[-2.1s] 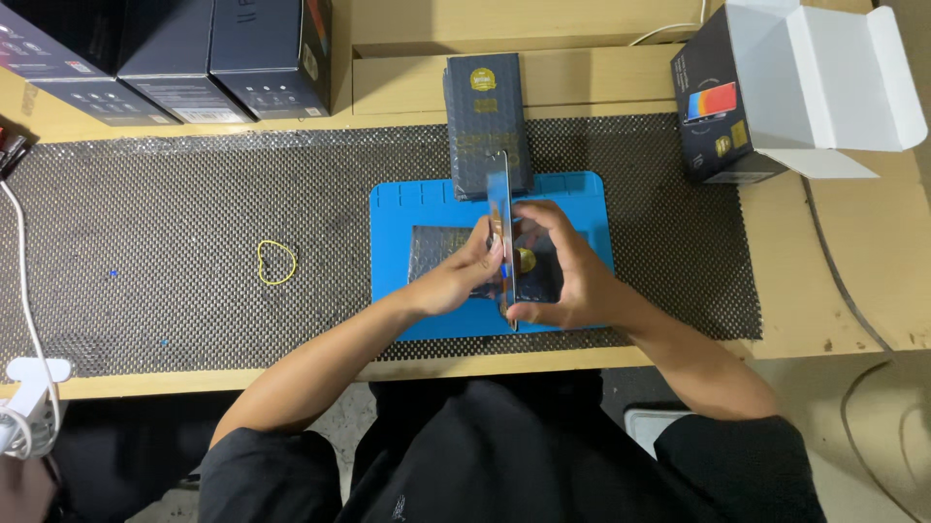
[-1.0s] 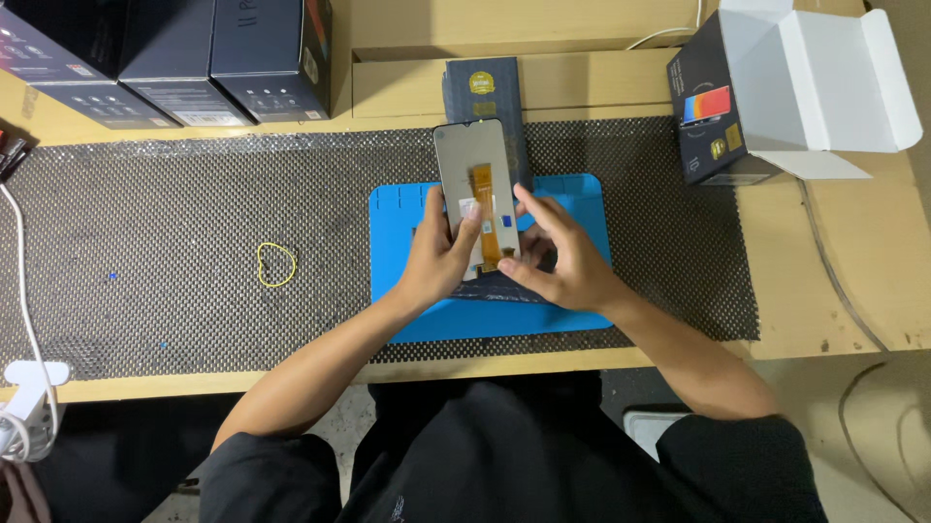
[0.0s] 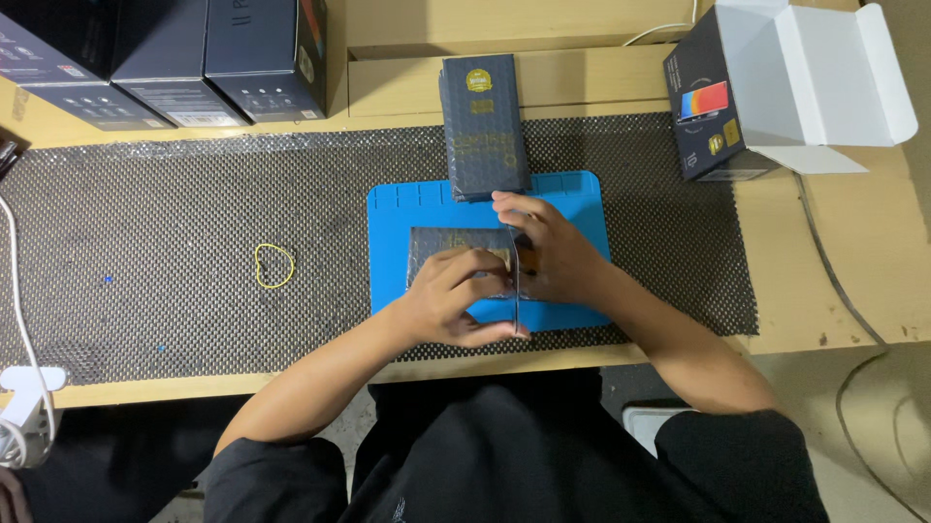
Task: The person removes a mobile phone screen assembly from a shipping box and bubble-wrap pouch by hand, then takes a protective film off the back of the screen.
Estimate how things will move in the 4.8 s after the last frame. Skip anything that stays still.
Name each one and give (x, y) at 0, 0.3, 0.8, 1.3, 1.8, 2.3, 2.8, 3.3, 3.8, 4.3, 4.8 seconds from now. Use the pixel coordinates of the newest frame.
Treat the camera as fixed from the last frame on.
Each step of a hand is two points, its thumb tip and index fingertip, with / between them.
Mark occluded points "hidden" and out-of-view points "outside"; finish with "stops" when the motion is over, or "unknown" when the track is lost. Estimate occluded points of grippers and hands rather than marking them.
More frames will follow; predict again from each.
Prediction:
phone screen assembly: (516, 276) (511, 274) (488, 222) (499, 217) (507, 208) (524, 195) (544, 201) (541, 179) (514, 180) (487, 161) (522, 178)
left hand: (527, 341)/(517, 298) (519, 355)/(507, 291) (504, 263)/(480, 189) (519, 272)/(489, 187) (533, 296)/(514, 197) (502, 278)/(534, 222) (497, 261)/(528, 222) (444, 210)/(467, 165) (447, 192)/(465, 179) (420, 178)/(437, 170) (478, 212)/(480, 187)
right hand: (495, 276)/(496, 222) (494, 271)/(496, 220) (499, 312)/(490, 207) (514, 268)/(495, 219) (523, 242)/(491, 233) (537, 248)/(503, 210) (562, 227)/(524, 200) (579, 188)/(565, 193) (549, 204)/(548, 191) (558, 193)/(559, 187) (566, 186)/(568, 165)

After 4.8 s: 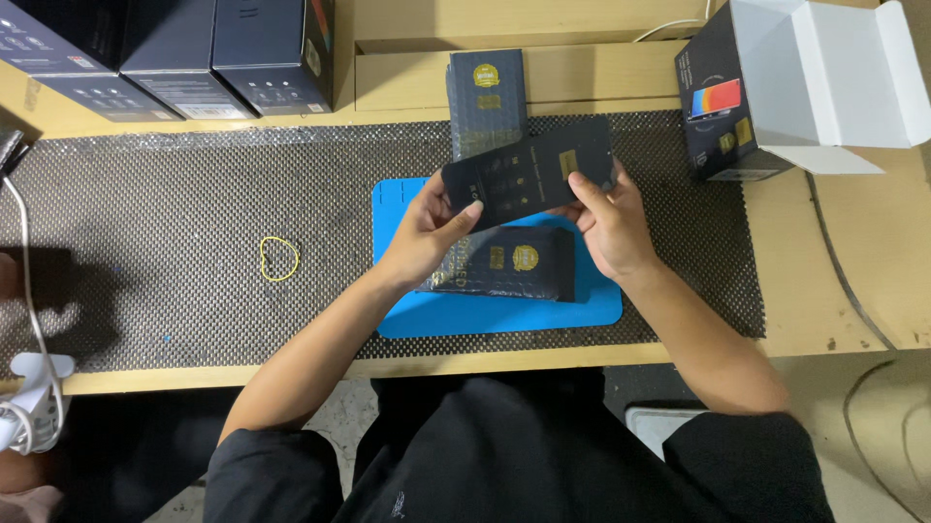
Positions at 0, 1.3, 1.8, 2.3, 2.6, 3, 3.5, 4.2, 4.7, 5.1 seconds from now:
phone screen assembly: (528, 173) (515, 162) (515, 186) (511, 185) (515, 185) (524, 197) (507, 237) (598, 183) (622, 161) (631, 153)
dark bubble-wrap pouch: (493, 263) (493, 263) (493, 263) (493, 263) (493, 263) (493, 263) (493, 263) (493, 263) (490, 257) (473, 228)
left hand: (483, 206)/(486, 181) (495, 227)/(516, 221) (535, 243)/(533, 232) (520, 236)/(516, 223) (523, 237)/(516, 223) (532, 303)/(512, 220) (517, 272)/(520, 287) (529, 277)/(542, 237) (515, 304)/(523, 215) (512, 265)/(499, 184)
right hand: (573, 181)/(576, 161) (550, 212)/(563, 161) (538, 214)/(531, 217) (533, 221)/(521, 210) (522, 228)/(519, 207) (536, 211)/(530, 196) (518, 234)/(511, 234) (598, 172)/(658, 123) (652, 146)/(718, 127) (663, 146)/(733, 133)

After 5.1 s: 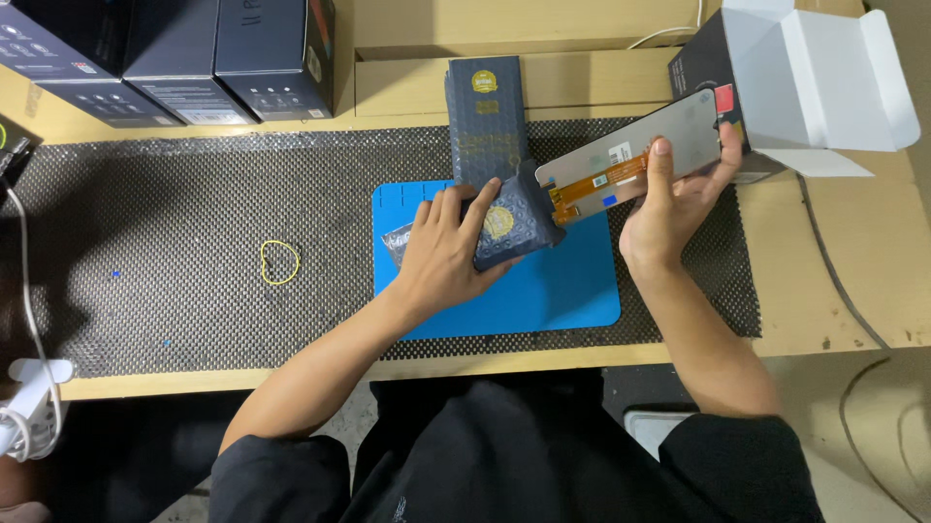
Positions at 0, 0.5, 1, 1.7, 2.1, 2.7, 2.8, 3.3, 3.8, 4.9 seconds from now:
phone screen assembly: (628, 157) (643, 166) (560, 285) (587, 242) (650, 160) (610, 173) (608, 175) (600, 182) (594, 195) (519, 228)
dark bubble-wrap pouch: (474, 231) (488, 209) (476, 251) (491, 274) (498, 285) (497, 288) (497, 288) (497, 291) (505, 300) (495, 283)
left hand: (514, 268)/(501, 188) (513, 245)/(466, 163) (448, 218)/(487, 188) (482, 218)/(550, 264) (500, 249)/(542, 239) (489, 245)/(552, 251) (490, 247)/(551, 252) (492, 238)/(561, 254) (501, 248)/(569, 273) (492, 235)/(537, 228)
right hand: (660, 150)/(727, 138) (675, 155)/(741, 142) (554, 292)/(565, 230) (585, 216)/(594, 159) (692, 153)/(749, 131) (634, 170)/(702, 138) (627, 171)/(695, 137) (611, 178)/(677, 137) (598, 188)/(658, 145) (556, 219)/(556, 171)

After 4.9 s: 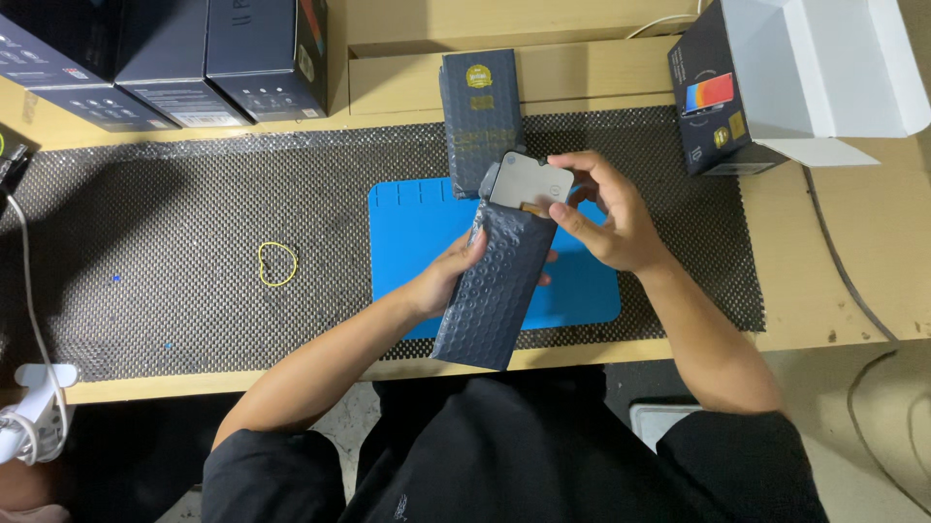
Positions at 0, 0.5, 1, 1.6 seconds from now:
left hand: (488, 234)/(535, 225) (483, 225)/(515, 227) (477, 232)/(480, 214) (472, 222)/(480, 194)
right hand: (553, 215)/(553, 167) (539, 227)/(554, 154) (545, 231)/(525, 227) (525, 241)/(520, 192)

